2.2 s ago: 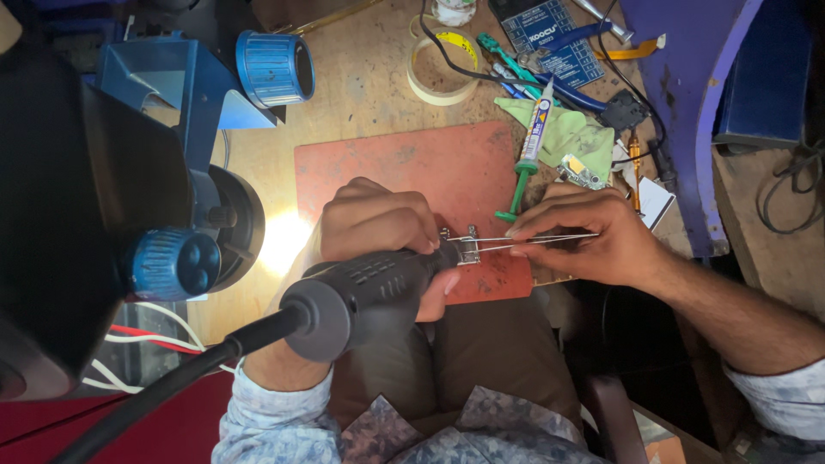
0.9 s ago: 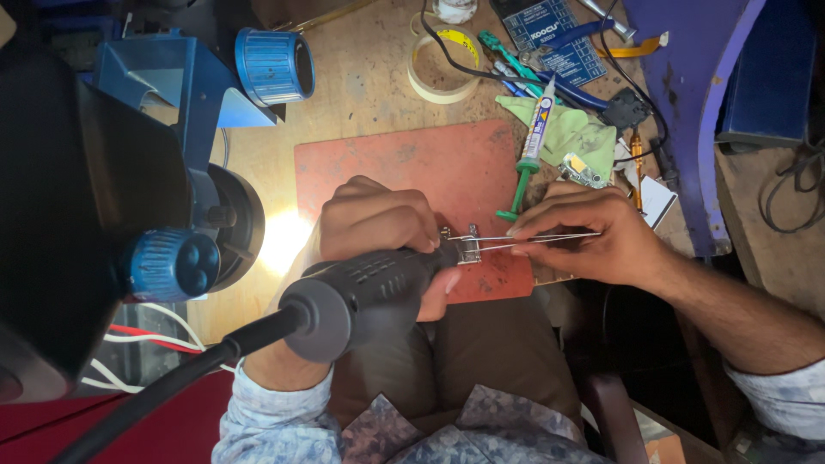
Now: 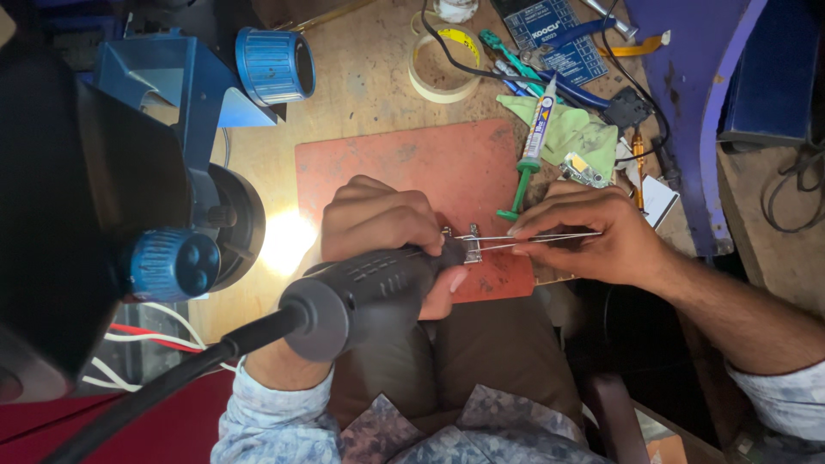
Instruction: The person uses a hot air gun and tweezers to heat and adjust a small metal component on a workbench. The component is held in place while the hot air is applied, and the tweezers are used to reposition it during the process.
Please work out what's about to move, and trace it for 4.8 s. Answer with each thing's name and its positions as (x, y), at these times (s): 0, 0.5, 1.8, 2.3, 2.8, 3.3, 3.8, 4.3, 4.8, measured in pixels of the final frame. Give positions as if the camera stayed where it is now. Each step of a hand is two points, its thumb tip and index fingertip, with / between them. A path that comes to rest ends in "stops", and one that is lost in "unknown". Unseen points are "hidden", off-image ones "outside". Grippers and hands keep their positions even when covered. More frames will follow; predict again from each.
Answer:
black hot air gun: (369, 290) (367, 290) (364, 297) (321, 319) (352, 260) (359, 253) (375, 251) (384, 252) (383, 259)
left hand: (464, 277)/(428, 248) (462, 272)/(421, 249) (458, 280)/(418, 258) (436, 311)/(340, 244) (454, 271)/(430, 249) (454, 265)/(420, 233) (464, 258)/(434, 246) (468, 257)/(434, 240) (461, 259)/(410, 228)

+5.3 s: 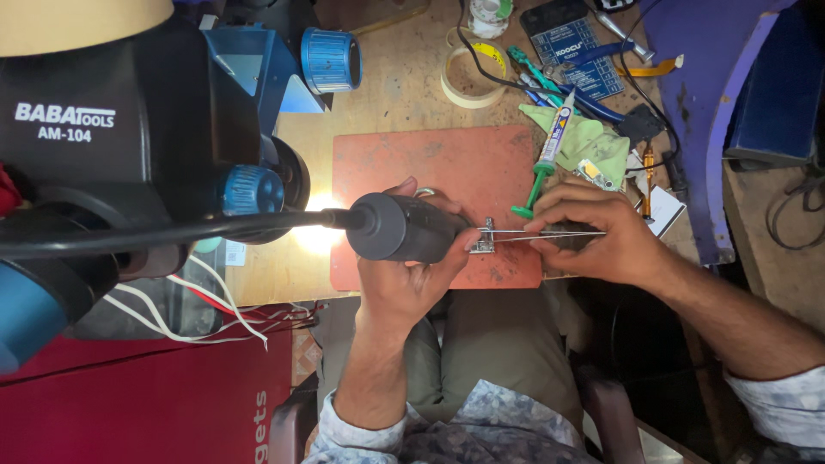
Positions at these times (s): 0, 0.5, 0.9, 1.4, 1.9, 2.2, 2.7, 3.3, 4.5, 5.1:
left hand: (478, 233)/(433, 202) (478, 237)/(433, 201) (479, 234)/(433, 200) (483, 237)/(452, 209) (481, 234)/(427, 199) (480, 238)/(424, 197) (478, 238)/(429, 202) (480, 239)/(425, 198) (484, 242)/(427, 197) (477, 240)/(417, 197)

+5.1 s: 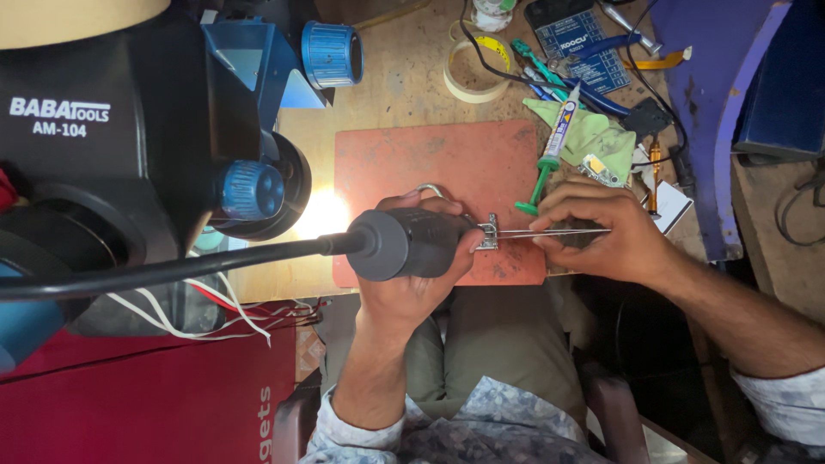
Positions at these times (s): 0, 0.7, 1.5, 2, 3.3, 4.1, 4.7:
left hand: (479, 239)/(419, 196) (476, 241)/(416, 197) (474, 238)/(412, 197) (477, 239)/(415, 197) (484, 241)/(429, 198) (491, 237)/(444, 203) (486, 244)/(437, 204)
right hand: (544, 246)/(536, 227) (547, 245)/(540, 218) (555, 234)/(550, 221) (548, 231)/(547, 218) stops

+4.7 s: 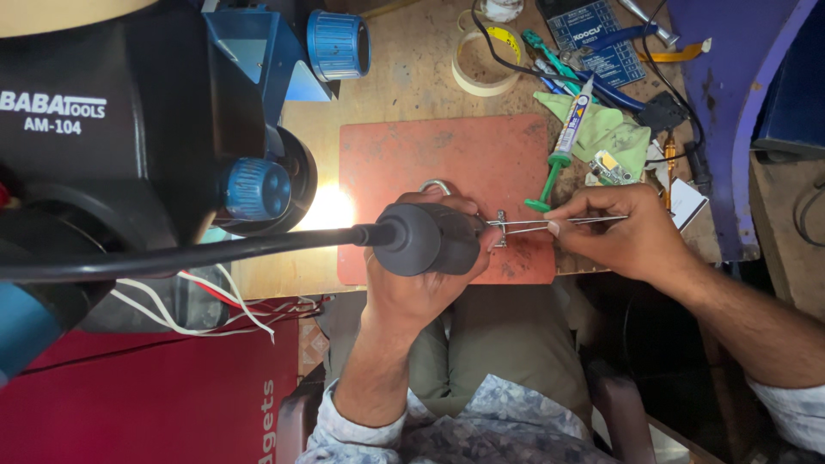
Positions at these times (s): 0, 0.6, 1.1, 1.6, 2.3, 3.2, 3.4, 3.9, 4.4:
left hand: (495, 238)/(446, 197) (507, 235)/(474, 210) (505, 230)/(477, 212) (498, 233)/(471, 217) (510, 236)/(482, 222) (508, 238)/(475, 220) (516, 241)/(483, 222) (502, 231)/(478, 220) (507, 234)/(477, 215)

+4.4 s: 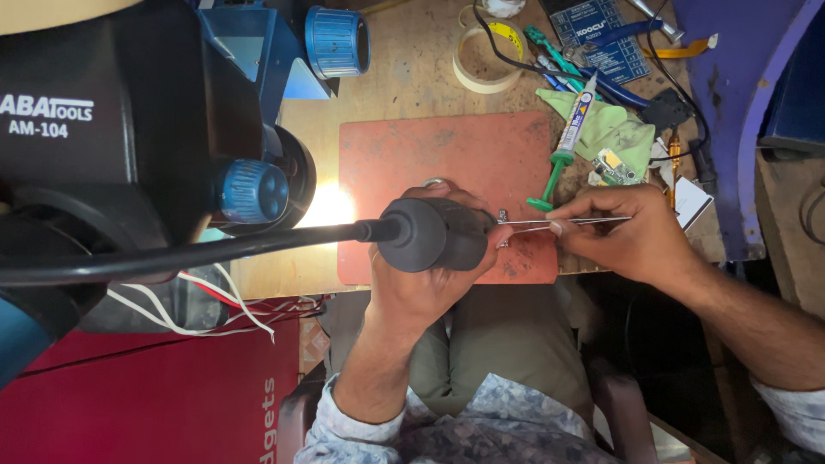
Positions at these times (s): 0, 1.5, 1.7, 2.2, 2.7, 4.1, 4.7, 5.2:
left hand: (509, 233)/(478, 214) (508, 230)/(469, 203) (504, 228)/(476, 209) (508, 238)/(479, 218) (507, 230)/(467, 202) (506, 232)/(461, 196) (506, 240)/(452, 195) (510, 234)/(464, 198)

